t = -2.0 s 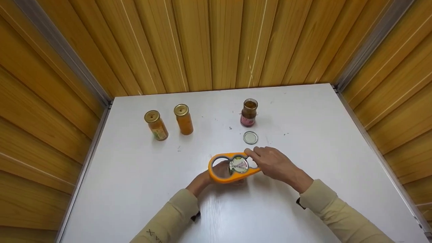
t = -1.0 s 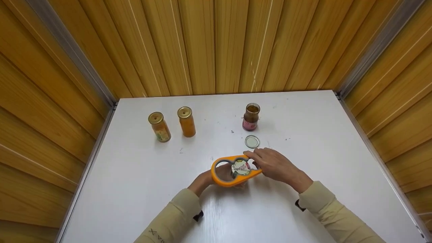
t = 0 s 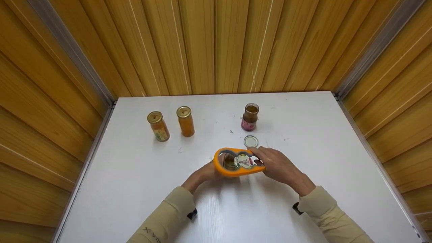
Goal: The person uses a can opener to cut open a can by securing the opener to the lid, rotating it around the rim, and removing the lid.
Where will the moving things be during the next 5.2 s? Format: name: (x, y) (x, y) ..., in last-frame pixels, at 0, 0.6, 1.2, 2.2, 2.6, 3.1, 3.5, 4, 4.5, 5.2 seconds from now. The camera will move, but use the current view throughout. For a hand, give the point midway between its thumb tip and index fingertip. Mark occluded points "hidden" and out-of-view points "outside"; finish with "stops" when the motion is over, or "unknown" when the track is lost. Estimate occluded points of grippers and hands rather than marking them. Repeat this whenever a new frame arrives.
orange jar opener: (241, 163) (249, 163) (256, 162) (260, 162) (259, 161) (259, 160) (256, 161) (251, 167) (247, 174) (244, 178)
glass jar with yellow contents: (229, 167) (222, 142) (215, 122) (216, 118) (216, 119) (216, 123) stops
white and green printed jar lid: (244, 161) (252, 163) (259, 162) (261, 162) (262, 161) (261, 160) (258, 161) (253, 167) (250, 174) (249, 177)
left hand: (240, 166) (230, 144) (223, 125) (222, 120) (219, 123) (214, 127) (218, 140) (239, 163) (246, 171) (249, 175)
right hand: (256, 159) (264, 162) (271, 164) (274, 165) (274, 164) (273, 164) (270, 164) (266, 168) (262, 173) (261, 176)

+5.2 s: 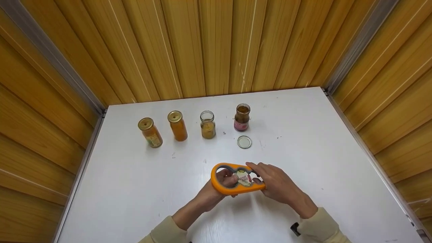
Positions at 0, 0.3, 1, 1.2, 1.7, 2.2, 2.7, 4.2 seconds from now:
orange jar opener: (239, 179) (239, 180) (239, 179) (239, 179) (248, 169) (259, 161) (265, 160) (265, 159)
white and green printed jar lid: (243, 178) (243, 179) (242, 179) (243, 178) (233, 176) (210, 156) (205, 143) (210, 146)
left hand: (243, 176) (244, 178) (244, 177) (244, 176) (234, 176) (212, 155) (207, 144) (216, 153)
right hand: (255, 176) (255, 177) (256, 177) (256, 176) (263, 170) (274, 166) (282, 166) (281, 167)

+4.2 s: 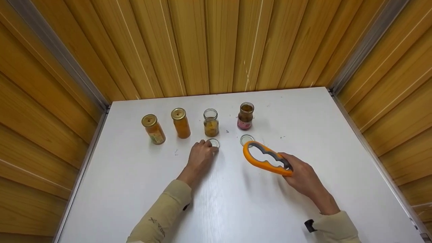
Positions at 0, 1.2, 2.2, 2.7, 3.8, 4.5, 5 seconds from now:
glass jar of orange jam: (181, 125) (181, 125) (181, 125) (181, 125) (180, 133) (181, 148) (194, 160)
gold metal jar lid: (178, 113) (178, 113) (178, 114) (178, 113) (177, 122) (177, 137) (192, 150)
left hand: (218, 151) (198, 139) (181, 123) (184, 119) (185, 128) (186, 142) (199, 155)

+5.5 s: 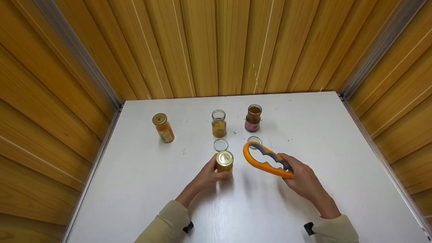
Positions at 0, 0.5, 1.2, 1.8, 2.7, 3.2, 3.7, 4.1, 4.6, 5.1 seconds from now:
orange jar opener: (268, 160) (259, 160) (250, 163) (246, 165) stops
glass jar of orange jam: (225, 167) (239, 171) (247, 175) (247, 177) stops
gold metal jar lid: (225, 158) (239, 163) (249, 165) stops
left hand: (232, 164) (248, 170) (257, 175) (257, 174) (258, 172) (259, 174) stops
right hand: (284, 168) (275, 166) (269, 168) (268, 170) (270, 173) (271, 178) (271, 178) (272, 176) (271, 175) (271, 171)

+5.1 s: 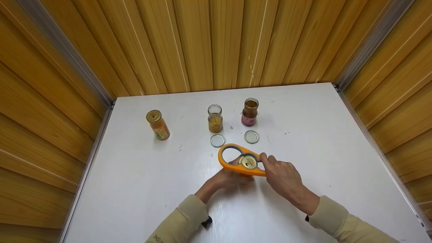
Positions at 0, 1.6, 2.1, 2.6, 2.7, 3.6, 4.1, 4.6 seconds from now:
orange jar opener: (245, 161) (245, 163) (246, 160) (246, 161) (246, 161) (250, 161) (255, 161) (257, 161)
glass jar of orange jam: (246, 173) (244, 171) (238, 170) (217, 166) (214, 163) (195, 130) (185, 120) (185, 119)
gold metal jar lid: (248, 162) (249, 160) (250, 157) (250, 158) (250, 158) (254, 159) (260, 159) (261, 160)
left hand: (257, 172) (251, 174) (250, 174) (229, 169) (225, 166) (200, 127) (191, 118) (189, 117)
right hand: (270, 166) (260, 152) (260, 151) (260, 153) (260, 153) (265, 155) (271, 155) (272, 155)

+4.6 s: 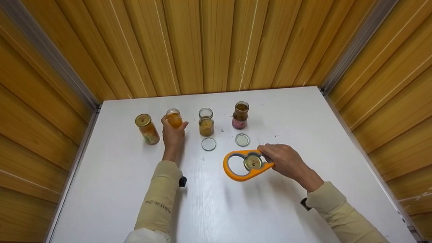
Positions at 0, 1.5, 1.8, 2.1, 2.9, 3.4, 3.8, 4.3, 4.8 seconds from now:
orange jar opener: (248, 164) (243, 164) (243, 164) (242, 165) (236, 172) (234, 176) (232, 177) (232, 178) (237, 176)
gold metal jar lid: (252, 163) (247, 162) (248, 163) (246, 163) (241, 169) (239, 174) (236, 174) (235, 176) (217, 176)
left hand: (180, 120) (190, 138) (204, 142) (218, 152) (238, 170) (238, 173) (236, 173) (235, 176) (216, 172)
right hand: (264, 158) (258, 158) (258, 158) (257, 158) (252, 164) (250, 168) (247, 167) (247, 167) (251, 167)

